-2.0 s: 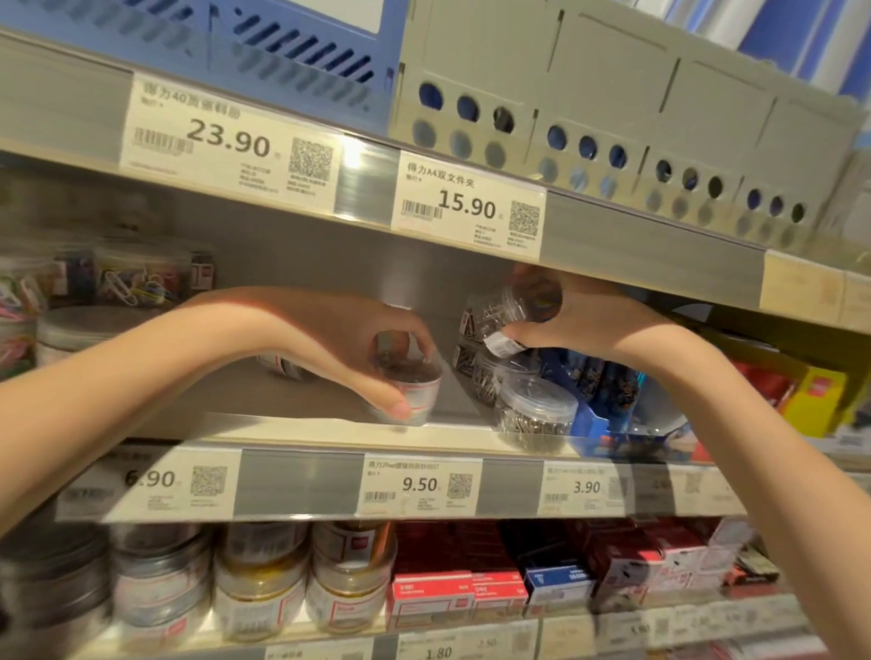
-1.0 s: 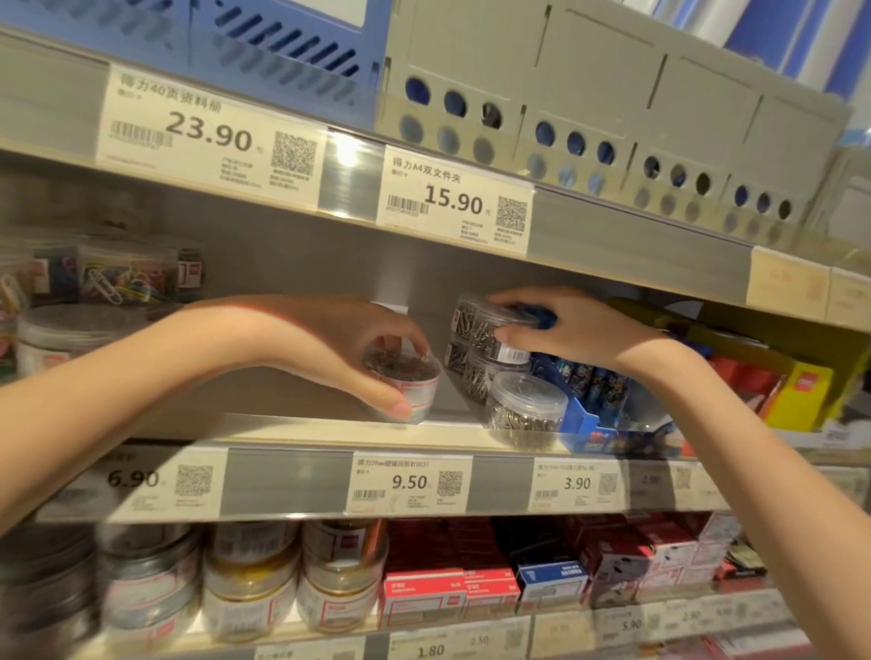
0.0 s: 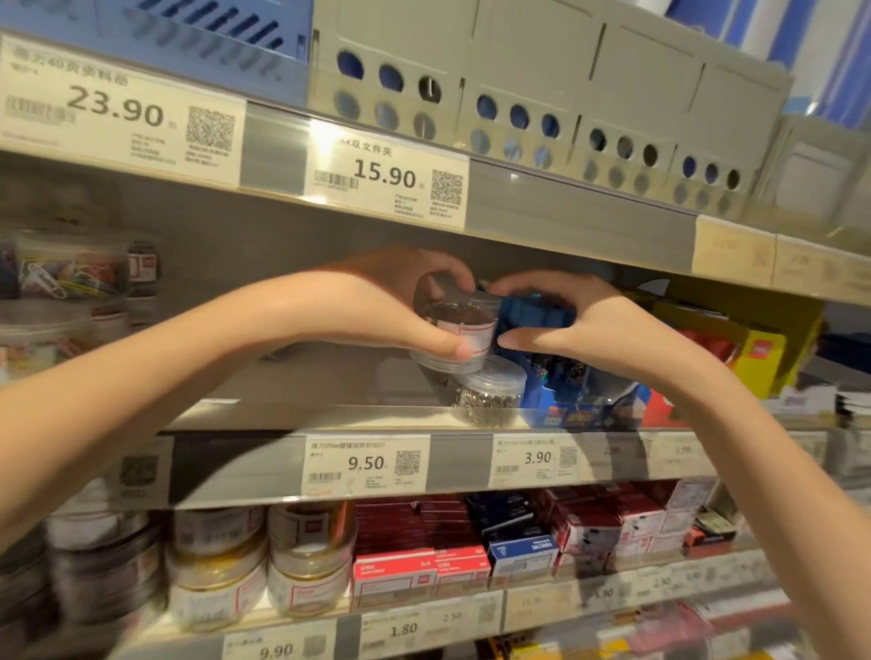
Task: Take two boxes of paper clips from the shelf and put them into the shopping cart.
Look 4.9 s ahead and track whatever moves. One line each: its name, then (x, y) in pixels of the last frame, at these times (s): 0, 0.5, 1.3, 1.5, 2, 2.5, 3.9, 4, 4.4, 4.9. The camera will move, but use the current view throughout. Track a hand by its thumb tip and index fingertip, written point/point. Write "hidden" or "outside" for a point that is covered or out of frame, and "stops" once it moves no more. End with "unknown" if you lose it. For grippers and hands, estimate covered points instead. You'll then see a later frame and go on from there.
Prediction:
clear paper clip tub with red-edged label: (455, 333) (480, 344) (379, 354) (395, 360) (423, 326) (480, 337) (503, 353) (502, 354) (495, 356) (472, 354)
left hand: (479, 353)/(487, 297) (491, 357)/(485, 289) (393, 383)/(449, 296) (411, 395)/(435, 298) (447, 361)/(454, 286) (518, 373)/(496, 269) (499, 383)/(499, 296) (499, 383)/(499, 295) (451, 362)/(454, 294) (295, 374)/(320, 360)
right hand: (495, 339)/(481, 290) (496, 365)/(484, 307) (442, 356)/(429, 301) (454, 360)/(442, 306) (471, 356)/(463, 291) (497, 356)/(485, 280) (512, 372)/(498, 308) (511, 373)/(499, 304) (482, 331)/(467, 287) (337, 303)/(334, 268)

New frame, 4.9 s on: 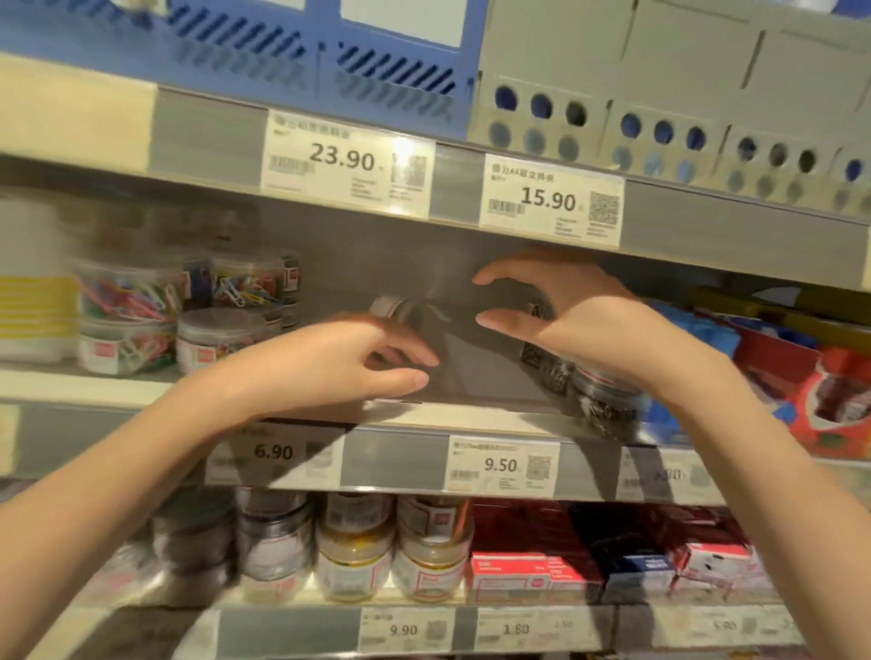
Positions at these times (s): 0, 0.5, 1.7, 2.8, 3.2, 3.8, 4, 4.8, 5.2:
small clear tub of silver paper clips: (400, 314) (396, 318) (442, 352) (494, 340) stops
left hand: (434, 378)/(453, 366) (383, 365)/(393, 375) (430, 372)/(450, 329) (467, 353)/(488, 321) (468, 352)/(489, 318) (478, 346)/(487, 304) (454, 339)/(470, 289) (554, 508)/(574, 415) outside
right hand: (473, 314)/(465, 281) (384, 349)/(398, 296) (446, 350)/(433, 305) (558, 310)/(544, 289) (557, 308)/(542, 291) (509, 318)/(500, 270) (496, 335)/(491, 274) (650, 590)/(660, 465) outside

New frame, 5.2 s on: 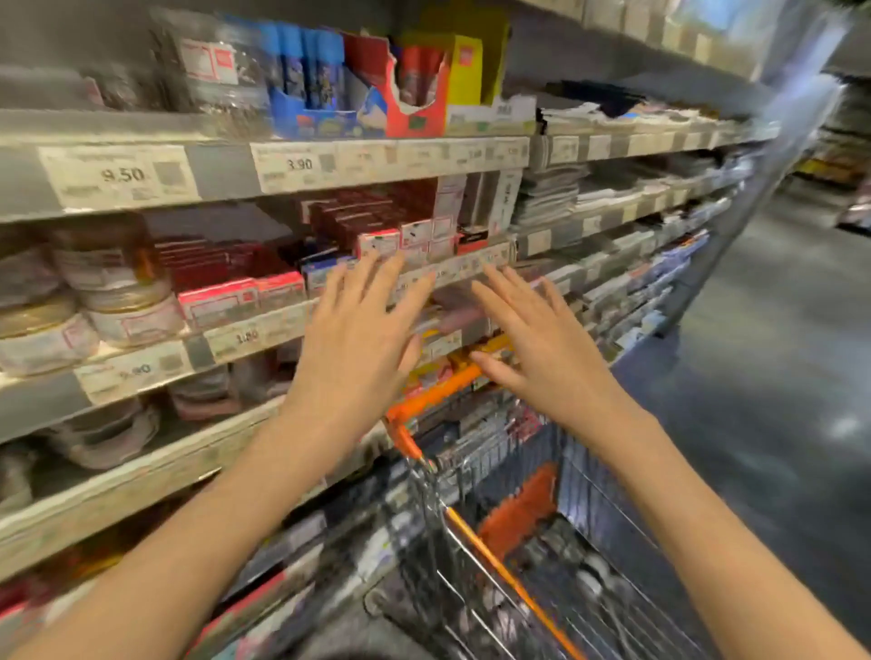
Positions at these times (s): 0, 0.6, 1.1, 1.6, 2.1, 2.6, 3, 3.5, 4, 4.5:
clear paper clip tub with red-edged label: hidden (591, 582) (591, 582) (591, 582) (591, 582) (591, 582) (588, 582) (586, 589) (562, 619) (547, 596)
left hand: (408, 344)/(422, 276) (577, 459)/(593, 416) (599, 474)/(615, 448) (583, 511)/(599, 489) (577, 548)/(590, 524) (552, 576)/(564, 551) (544, 577)/(556, 552) (539, 577)/(551, 557) (546, 582)/(552, 569) (563, 611)/(556, 578)
right hand: (469, 351)/(474, 280) (634, 498)/(641, 444) (628, 531)/(648, 488) (616, 566)/(638, 532) (607, 589)/(623, 562) (590, 603)/(600, 574) (593, 606)/(594, 579) (590, 609)/(594, 586) (568, 639)/(570, 610) (551, 616)/(553, 593)

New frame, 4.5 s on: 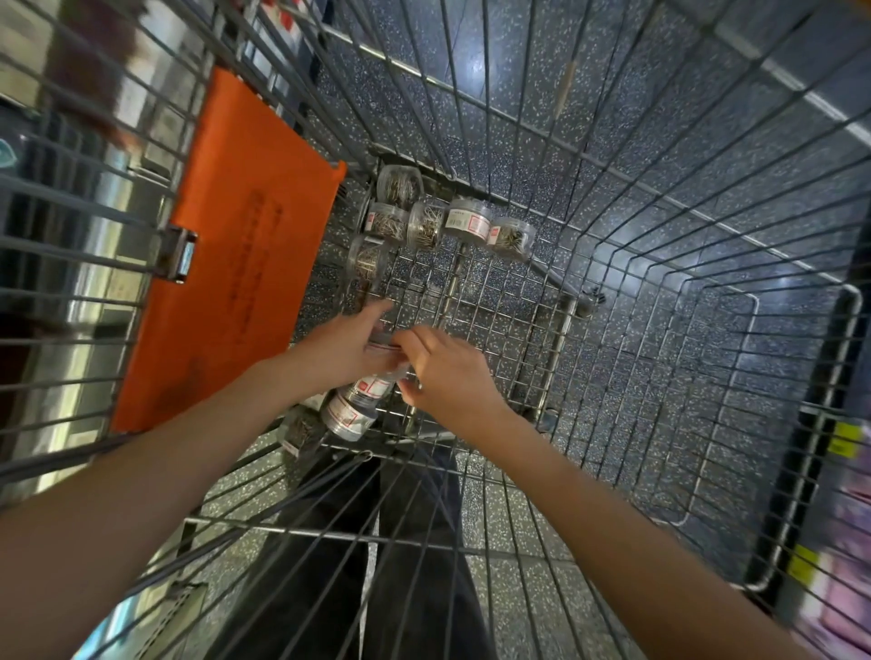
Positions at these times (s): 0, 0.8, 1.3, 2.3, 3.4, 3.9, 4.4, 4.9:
clear paper clip tub with red-edged label: (385, 350) (362, 340) (355, 342) (362, 354) hidden hidden hidden hidden
clear paper clip tub with red logo: (510, 238) (510, 238) (505, 236) (484, 289) (394, 327) (379, 335) (382, 338) (374, 338)
left hand: (415, 367)/(398, 298) (388, 361)/(378, 299) (395, 356)/(378, 290) (407, 372)/(401, 289) (423, 353)/(407, 324) (397, 365)/(379, 313) (401, 367)/(382, 319) (393, 366)/(372, 311)
right hand: (401, 378)/(395, 335) (434, 335)/(433, 290) (500, 270)/(514, 227) (482, 307)/(496, 281) (417, 359)/(415, 310) (452, 305)/(459, 257) (467, 247)/(479, 195) (474, 246)/(474, 203)

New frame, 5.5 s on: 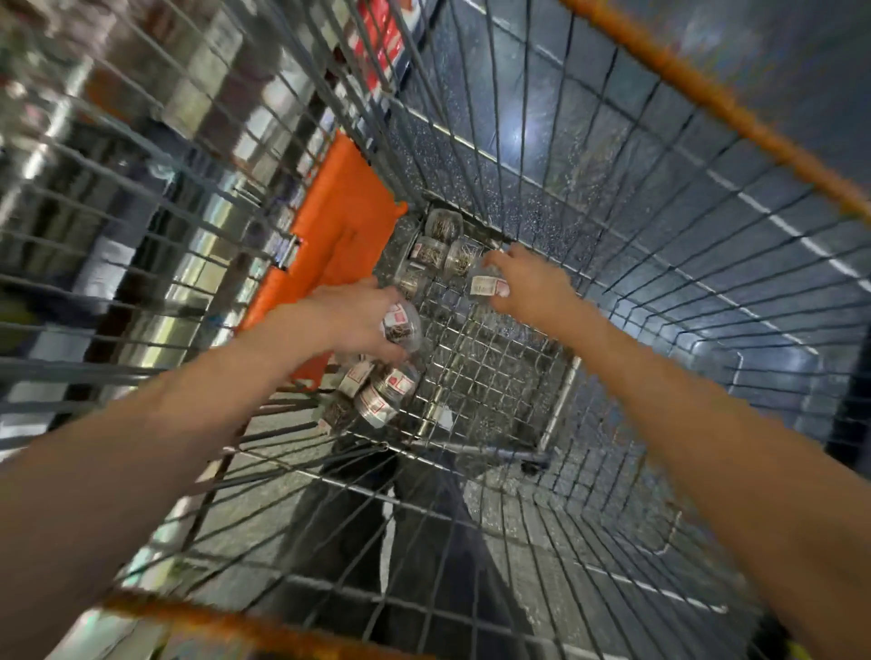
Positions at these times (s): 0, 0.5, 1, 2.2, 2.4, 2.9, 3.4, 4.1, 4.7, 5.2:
clear paper clip tub with red-edged label: hidden (287, 336) outside hidden hidden hidden hidden hidden hidden hidden
clear paper clip tub with red logo: (400, 324) (354, 298) outside hidden hidden hidden hidden hidden hidden hidden
clear paper clip tub with barcode label: (489, 283) (429, 253) (57, 305) hidden hidden hidden hidden hidden hidden hidden
left hand: (412, 360)/(406, 309) (352, 356)/(344, 299) outside unknown
right hand: (479, 305)/(482, 262) (425, 278)/(411, 210) (82, 334)/outside unknown

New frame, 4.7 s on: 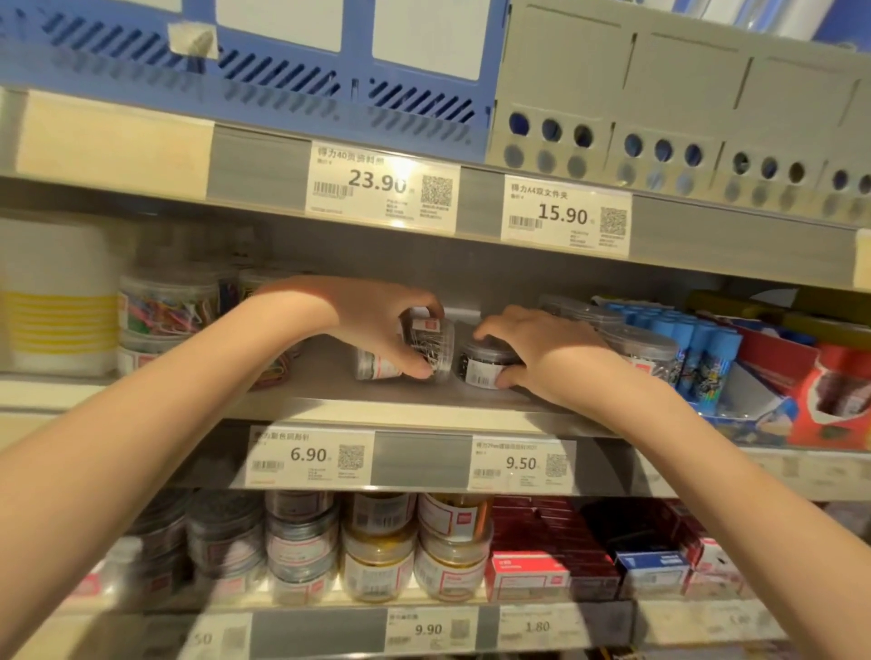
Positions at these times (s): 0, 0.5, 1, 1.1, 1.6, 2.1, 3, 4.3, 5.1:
clear paper clip tub with red-edged label: (378, 361) (364, 360) (350, 351) (360, 348) (379, 342) (368, 361) (370, 378) stops
clear paper clip tub with red logo: (429, 347) (426, 341) (446, 353) (446, 354) (468, 358) (524, 350) (540, 368) (544, 387) (549, 385)
clear paper clip tub with barcode label: (487, 365) (483, 370) (483, 370) (483, 370) (483, 370) (483, 370) (488, 368) (499, 364) (517, 362)
left hand: (432, 375)/(446, 326) (419, 384)/(434, 297) (392, 373)/(424, 315) (401, 369)/(426, 311) (418, 344)/(399, 337) (396, 365)/(403, 332) (462, 377)/(499, 346) (474, 388)/(509, 346) (545, 386)/(571, 351)
right hand: (488, 375)/(465, 329) (425, 378)/(426, 305) (445, 383)/(449, 323) (447, 387)/(450, 321) (471, 390)/(466, 321) (525, 382)/(517, 316) (544, 390)/(531, 325) (605, 323)/(581, 321) (607, 380)/(589, 313)

